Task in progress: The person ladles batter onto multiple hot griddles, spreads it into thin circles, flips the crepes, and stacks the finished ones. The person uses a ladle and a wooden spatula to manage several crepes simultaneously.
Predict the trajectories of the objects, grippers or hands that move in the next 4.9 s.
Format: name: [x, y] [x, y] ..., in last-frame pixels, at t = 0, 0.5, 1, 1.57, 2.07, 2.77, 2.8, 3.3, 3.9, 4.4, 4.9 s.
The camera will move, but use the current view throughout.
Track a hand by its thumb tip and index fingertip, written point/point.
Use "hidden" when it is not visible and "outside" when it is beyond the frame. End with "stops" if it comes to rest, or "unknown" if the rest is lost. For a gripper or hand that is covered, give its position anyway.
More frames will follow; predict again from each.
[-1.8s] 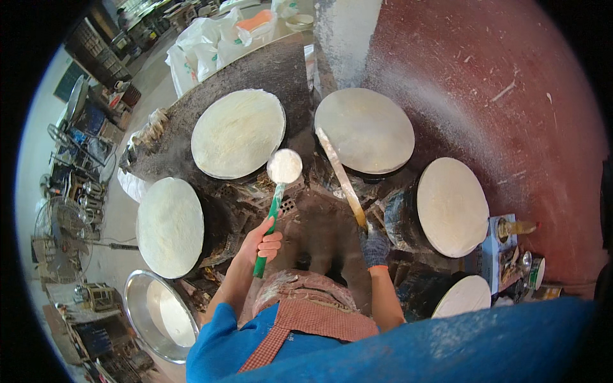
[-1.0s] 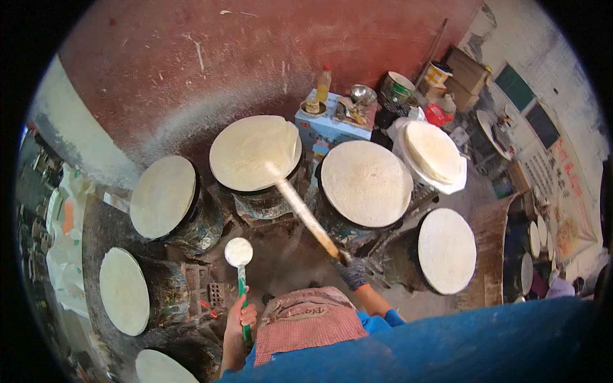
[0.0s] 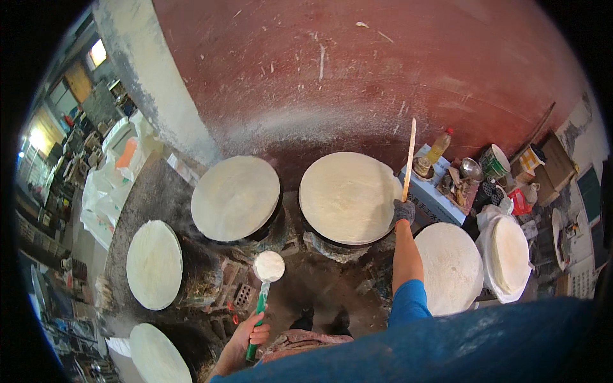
green-handled metal ladle: [263, 292] [269, 287] [319, 299] [365, 299] [362, 312] outside outside outside hidden hidden outside
long wooden spatula: [409, 163] [400, 99] [549, 160] [491, 232] [484, 208] outside outside outside outside outside outside
pale round crepe: [350, 197] [347, 183] [500, 226] [516, 255] [511, 249] stops
left hand: [259, 314]/[267, 307] [265, 308]/[271, 301] [310, 314]/[318, 320] [358, 314]/[367, 309] [354, 338]/[363, 330] outside outside outside unknown
right hand: [395, 200]/[400, 204] [393, 169]/[400, 169] [534, 217]/[535, 218] [505, 258]/[504, 258] [498, 244]/[498, 247] [250, 371]/[246, 363] [240, 382]/[235, 374] outside outside outside outside

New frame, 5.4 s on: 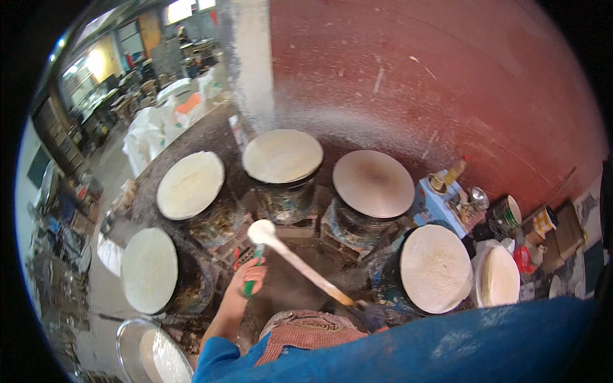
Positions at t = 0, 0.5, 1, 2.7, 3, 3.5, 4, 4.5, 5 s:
green-handled metal ladle: [259, 251] [382, 174] [373, 141] [301, 201] [297, 206] [287, 211] [284, 216] [283, 218] [276, 215]
long wooden spatula: [311, 274] [399, 201] [399, 195] [388, 190] [365, 186] [367, 187] [370, 188] [369, 196] [391, 230]
left hand: [255, 258]/[263, 259] [375, 189]/[375, 178] [362, 163]/[365, 147] [296, 226]/[295, 212] [293, 232]/[290, 219] [287, 236]/[280, 223] [284, 240]/[277, 228] [284, 244]/[275, 232] [269, 241]/[268, 227]
right hand: [349, 307]/[354, 305] [401, 252]/[407, 246] [390, 224]/[390, 225] [399, 211]/[398, 206] [395, 214]/[391, 208] [398, 208]/[395, 204] [403, 206]/[400, 203] [408, 207]/[405, 204] [422, 242]/[422, 240]

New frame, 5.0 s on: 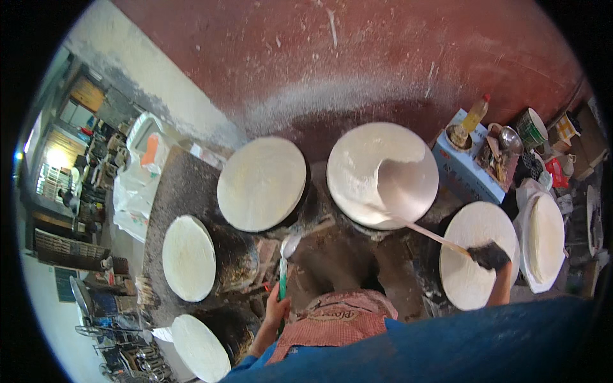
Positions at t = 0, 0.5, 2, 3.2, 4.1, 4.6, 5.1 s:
green-handled metal ladle: [284, 265] [261, 274] [298, 264] [286, 251] [355, 206] [328, 249] [312, 292]
long wooden spatula: [421, 231] [363, 222] [381, 233] [431, 169] [392, 223] [397, 220] [406, 213]
left hand: [289, 300]/[282, 282] [269, 306]/[264, 287] [296, 295]/[301, 280] [286, 277]/[289, 264] [354, 222]/[351, 220] [325, 267]/[333, 262] [315, 305]/[322, 298]
right hand: [461, 240]/[461, 233] [377, 273]/[380, 267] [403, 273]/[407, 269] [433, 217]/[437, 212] [402, 275]/[405, 263] [413, 271]/[421, 265] [425, 261]/[434, 255]

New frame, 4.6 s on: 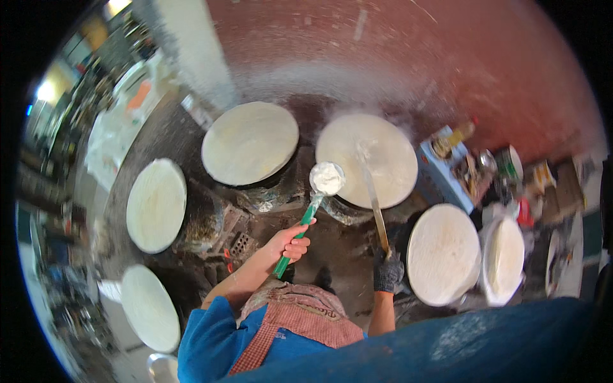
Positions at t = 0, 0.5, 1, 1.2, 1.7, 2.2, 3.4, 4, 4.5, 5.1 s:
green-handled metal ladle: [311, 209] [286, 252] [251, 276] [221, 282] [211, 285] [217, 327] [211, 315] [212, 307] [260, 305] [346, 290]
long wooden spatula: [374, 203] [382, 199] [305, 174] [214, 215] [190, 247] [190, 248] [204, 240] [404, 311] [348, 276] [316, 296]
left hand: [305, 227]/[314, 223] [286, 267]/[295, 260] [256, 281]/[257, 293] [226, 288]/[229, 303] [216, 298]/[219, 294] [226, 335]/[226, 331] [220, 322]/[221, 315] [213, 325]/[219, 318] [257, 319]/[265, 315] [335, 305]/[340, 305]
right hand: [382, 254]/[390, 250] [393, 247]/[402, 244] [342, 232]/[347, 223] [272, 257]/[273, 247] [243, 284]/[244, 272] [237, 249]/[236, 238] [252, 223]/[245, 217] [429, 305]/[435, 294] [379, 331]/[381, 325] [384, 306]/[391, 295]

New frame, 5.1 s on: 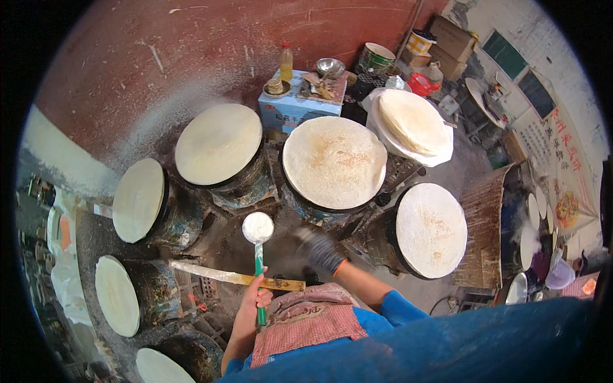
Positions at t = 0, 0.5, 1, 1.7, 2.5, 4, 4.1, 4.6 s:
green-handled metal ladle: [259, 257] [245, 253] [238, 250] [263, 226] [254, 237] outside outside outside
long wooden spatula: [238, 279] [228, 267] [222, 264] [242, 233] [246, 256] outside outside outside
round crepe with browned centre: [334, 163] [334, 164] [356, 145] [415, 112] [414, 122] stops
left hand: [259, 275]/[265, 273] [244, 273]/[250, 264] [237, 269]/[244, 261] [262, 243]/[267, 237] [252, 258]/[258, 249] outside outside outside
right hand: [302, 246]/[300, 233] [373, 169]/[380, 170] [403, 133]/[408, 138] [414, 117]/[415, 116] [348, 169]/[350, 165] outside outside outside

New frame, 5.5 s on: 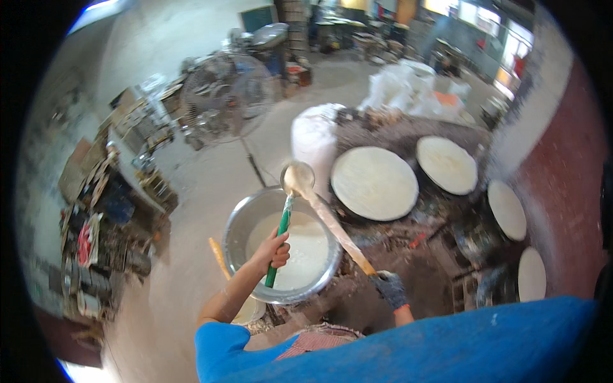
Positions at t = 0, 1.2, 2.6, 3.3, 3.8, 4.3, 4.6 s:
green-handled metal ladle: [288, 206] [513, 367] [508, 324] [505, 324] [504, 313] [498, 307] [492, 306]
long wooden spatula: [338, 231] outside [508, 368] [508, 364] [511, 377] [518, 356] [499, 363]
left hand: [286, 231]/[288, 230] [508, 364]/[515, 363] [495, 319]/[504, 317] [492, 326]/[499, 319] [491, 320]/[495, 313] [484, 316]/[488, 310] [478, 313]/[483, 308]
right hand: [374, 280]/[377, 279] outside [484, 381]/[482, 382] outside outside outside outside

